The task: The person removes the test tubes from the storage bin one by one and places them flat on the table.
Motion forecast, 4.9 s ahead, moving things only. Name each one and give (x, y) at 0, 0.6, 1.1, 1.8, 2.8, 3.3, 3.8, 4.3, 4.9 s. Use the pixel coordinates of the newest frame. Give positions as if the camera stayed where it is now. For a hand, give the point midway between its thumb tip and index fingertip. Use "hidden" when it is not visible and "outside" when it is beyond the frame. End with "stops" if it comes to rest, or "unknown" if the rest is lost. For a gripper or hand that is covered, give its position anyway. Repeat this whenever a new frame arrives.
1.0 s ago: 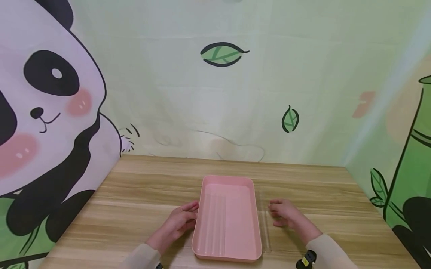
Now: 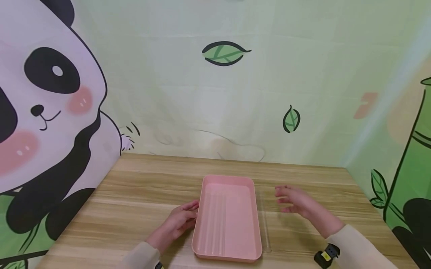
right hand: (269, 184) (263, 179) (252, 181) (236, 184) (224, 192) (223, 194) (221, 200) stops

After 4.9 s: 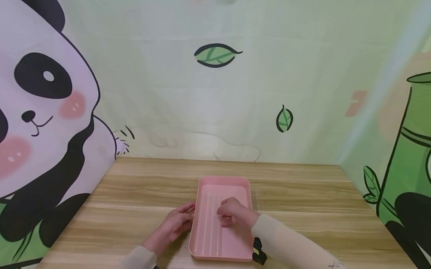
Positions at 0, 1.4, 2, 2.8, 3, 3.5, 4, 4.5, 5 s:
clear glass test tube: (219, 226) (221, 225) (223, 222) (227, 215) (234, 213) (247, 210) (258, 211) (265, 213) (269, 215)
right hand: (217, 204) (218, 203) (220, 200) (223, 189) (227, 187) (240, 184) (248, 185) (256, 188) (259, 193)

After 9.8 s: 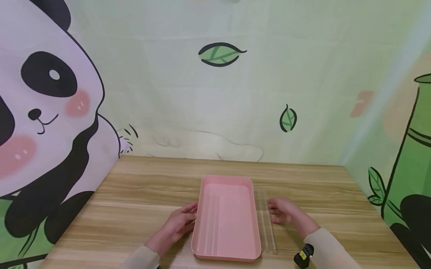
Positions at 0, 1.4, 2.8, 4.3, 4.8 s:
right hand: (261, 198) (264, 198) (240, 185) (217, 193) (213, 199)

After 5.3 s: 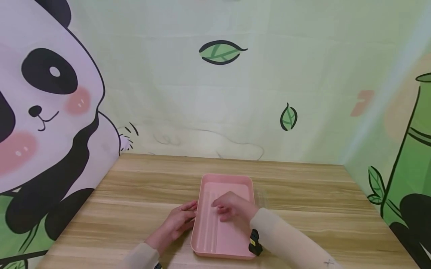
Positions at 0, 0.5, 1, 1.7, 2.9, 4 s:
clear glass test tube: (215, 222) (215, 222) (215, 222) (217, 221) (217, 212) (240, 205)
right hand: (210, 201) (211, 201) (213, 200) (214, 201) (215, 188) (232, 179)

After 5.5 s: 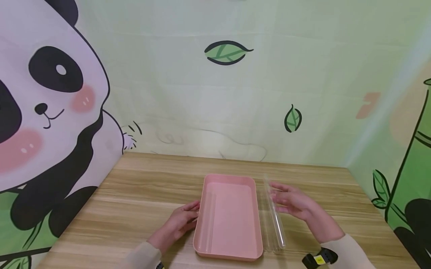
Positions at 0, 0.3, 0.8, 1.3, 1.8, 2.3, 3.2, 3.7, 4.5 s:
clear glass test tube: (275, 213) (279, 214) (281, 216) (282, 218) (280, 220) stops
right hand: (264, 186) (266, 188) (270, 193) (271, 195) stops

